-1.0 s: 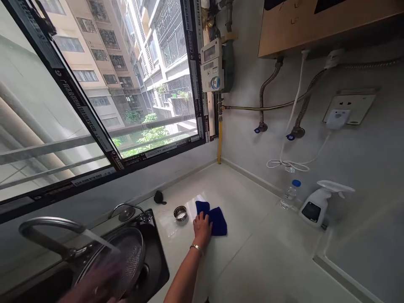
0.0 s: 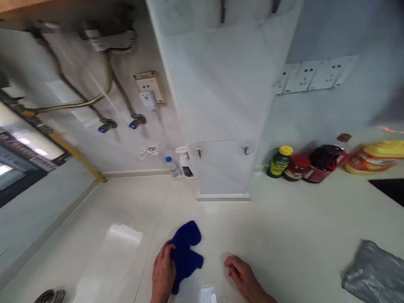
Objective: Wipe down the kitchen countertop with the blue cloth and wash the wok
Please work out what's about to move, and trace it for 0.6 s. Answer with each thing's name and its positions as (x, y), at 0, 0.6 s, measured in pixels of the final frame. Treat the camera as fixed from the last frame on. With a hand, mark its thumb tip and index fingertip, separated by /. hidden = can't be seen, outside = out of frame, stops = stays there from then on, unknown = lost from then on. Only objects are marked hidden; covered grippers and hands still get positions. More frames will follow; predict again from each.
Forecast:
blue cloth: (184, 252) (205, 231)
left hand: (194, 259)/(189, 247) (202, 239)/(206, 227)
right hand: (230, 268)/(225, 270) (227, 250)/(225, 250)

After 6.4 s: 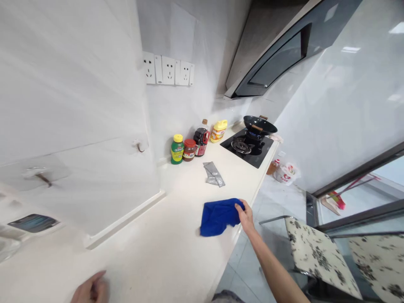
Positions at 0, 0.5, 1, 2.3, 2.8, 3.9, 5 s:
blue cloth: (220, 215) (227, 211) (207, 254) (181, 265) (174, 263) outside (196, 234)
right hand: (234, 202)/(233, 200) (234, 205)/(232, 198) (218, 245)/(214, 232) (185, 250)/(177, 242) (176, 247)/(169, 239) outside (193, 223)/(195, 211)

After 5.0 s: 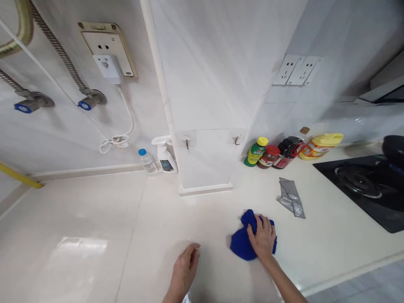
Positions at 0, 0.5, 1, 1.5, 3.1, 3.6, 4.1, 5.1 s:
blue cloth: (249, 237) (223, 232) (181, 222) (112, 211) (122, 238) stops
left hand: (197, 251)/(199, 247) (226, 237)/(226, 221) (182, 222)/(186, 214) (113, 209)/(112, 204) outside outside unknown
right hand: (250, 225)/(255, 215) (244, 233)/(242, 225) (242, 248)/(238, 240) (243, 248)/(238, 239) unknown

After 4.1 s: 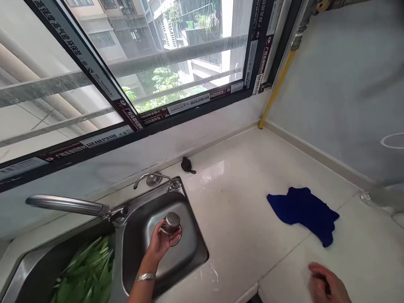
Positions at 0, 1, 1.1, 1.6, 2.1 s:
left hand: (166, 220)/(174, 222) (177, 234)/(171, 224) (177, 234)/(173, 226) (166, 210)/(168, 209) (159, 175)/(159, 174)

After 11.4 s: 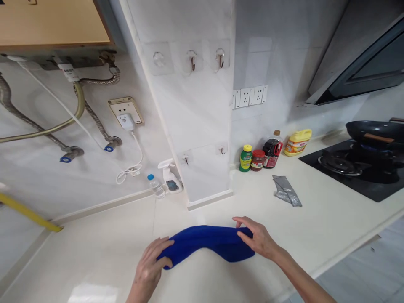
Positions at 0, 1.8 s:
blue cloth: (207, 241) (218, 224)
right hand: (241, 234)/(233, 222) (239, 191)/(240, 202)

